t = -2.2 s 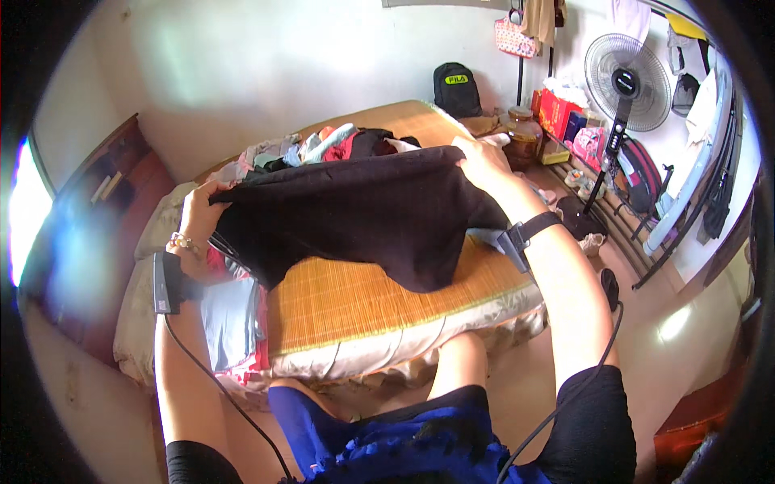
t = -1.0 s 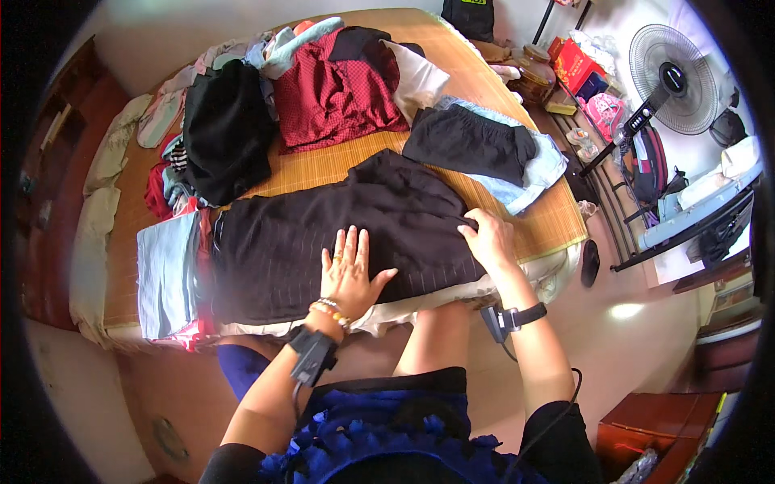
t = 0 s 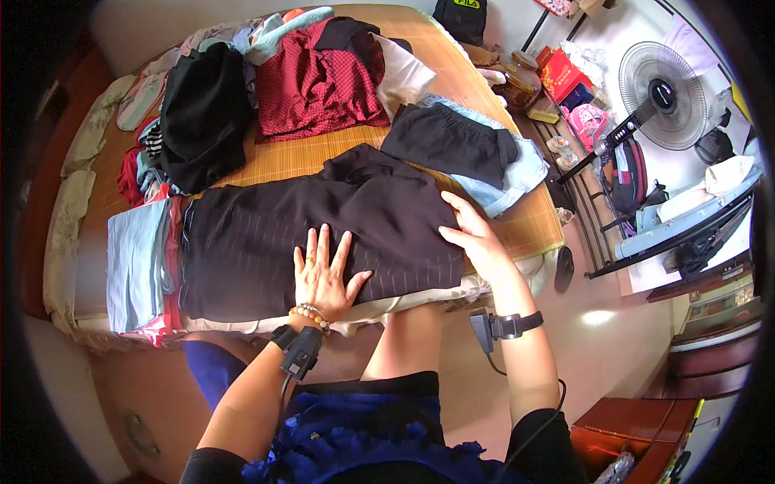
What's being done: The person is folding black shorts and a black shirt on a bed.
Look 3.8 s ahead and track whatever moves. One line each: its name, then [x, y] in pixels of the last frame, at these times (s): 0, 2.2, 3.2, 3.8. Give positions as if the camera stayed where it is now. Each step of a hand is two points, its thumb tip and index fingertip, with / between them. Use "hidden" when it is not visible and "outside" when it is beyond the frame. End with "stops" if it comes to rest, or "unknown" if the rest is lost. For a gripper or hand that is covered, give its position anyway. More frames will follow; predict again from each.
right hand: [443, 230]/[442, 198] [456, 260]/[459, 245] [454, 248]/[460, 227] [450, 256]/[448, 235]

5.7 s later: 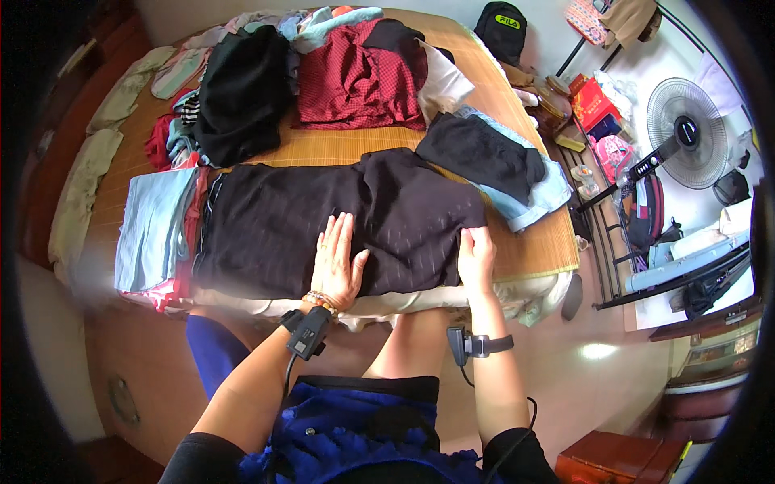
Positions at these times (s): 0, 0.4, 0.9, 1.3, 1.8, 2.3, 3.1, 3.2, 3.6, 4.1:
black pinstriped shorts: [344, 225] [341, 225] [338, 231] [341, 228] [341, 227] [344, 227] [329, 229] [329, 229] [321, 230] [334, 226]
left hand: [365, 253]/[349, 217] [373, 256]/[351, 215] [339, 216]/[339, 204] [337, 206]/[333, 202] [331, 209]/[329, 197] unknown
right hand: [464, 234]/[466, 217] [462, 234]/[439, 224] [463, 239]/[445, 230] [463, 240]/[445, 230] [462, 233]/[447, 218] [493, 241]/[477, 237] [434, 252]/[448, 225] [459, 234]/[487, 214] [454, 237]/[483, 215] [466, 236]/[480, 222]

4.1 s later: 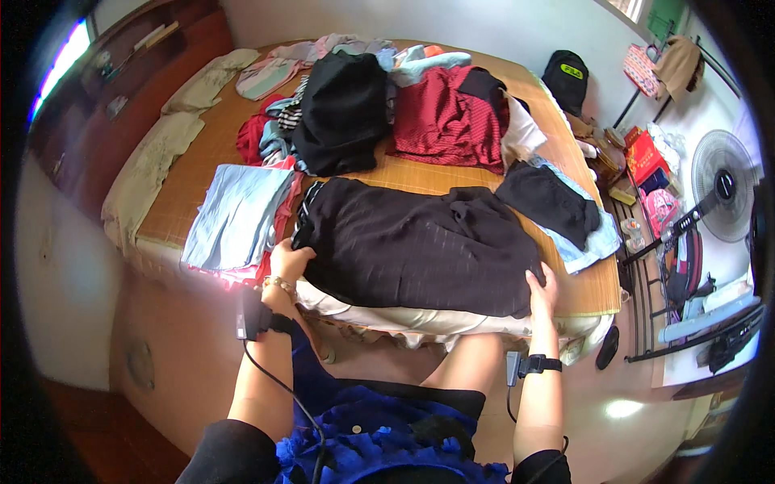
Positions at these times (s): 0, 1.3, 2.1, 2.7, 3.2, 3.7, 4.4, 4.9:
black pinstriped shorts: [418, 248] [457, 250] [450, 248] [456, 247] [360, 241] [358, 241] [406, 237] [398, 245]
left hand: [310, 252]/[303, 247] [468, 260]/[467, 244] [437, 327]/[440, 282] [444, 267]/[438, 265] [271, 261]/[274, 257] [288, 261]/[284, 259] [435, 302]/[431, 278] [384, 254]/[374, 255]
right hand: [528, 274]/[541, 263] [526, 274]/[541, 263] [527, 255]/[527, 247] [531, 263]/[529, 255] [393, 243]/[388, 200] [375, 291]/[378, 251] [406, 348]/[403, 328] [417, 246]/[446, 232]

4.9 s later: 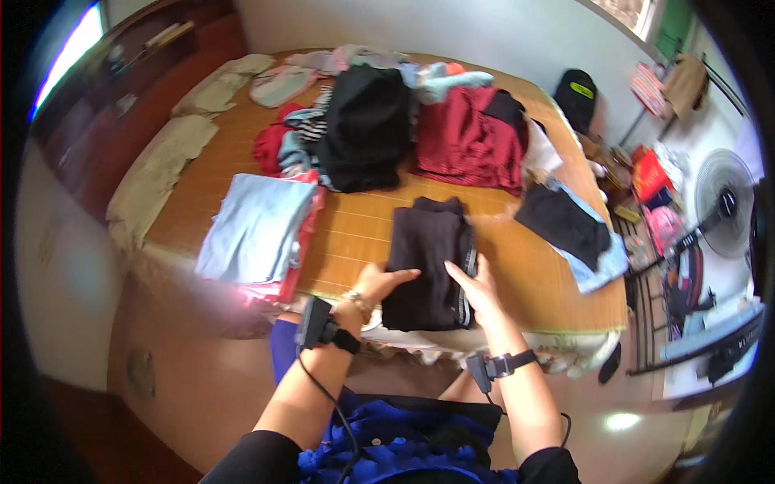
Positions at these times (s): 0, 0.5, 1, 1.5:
black pinstriped shorts: [427, 264] [363, 228] [263, 226] [265, 219]
left hand: [416, 273]/[403, 273] [337, 223]/[330, 193] [240, 237]/[216, 215] [292, 225]/[276, 204]
right hand: [448, 267]/[474, 253] [381, 231]/[411, 188] [279, 243]/[301, 202] [297, 238]/[311, 209]

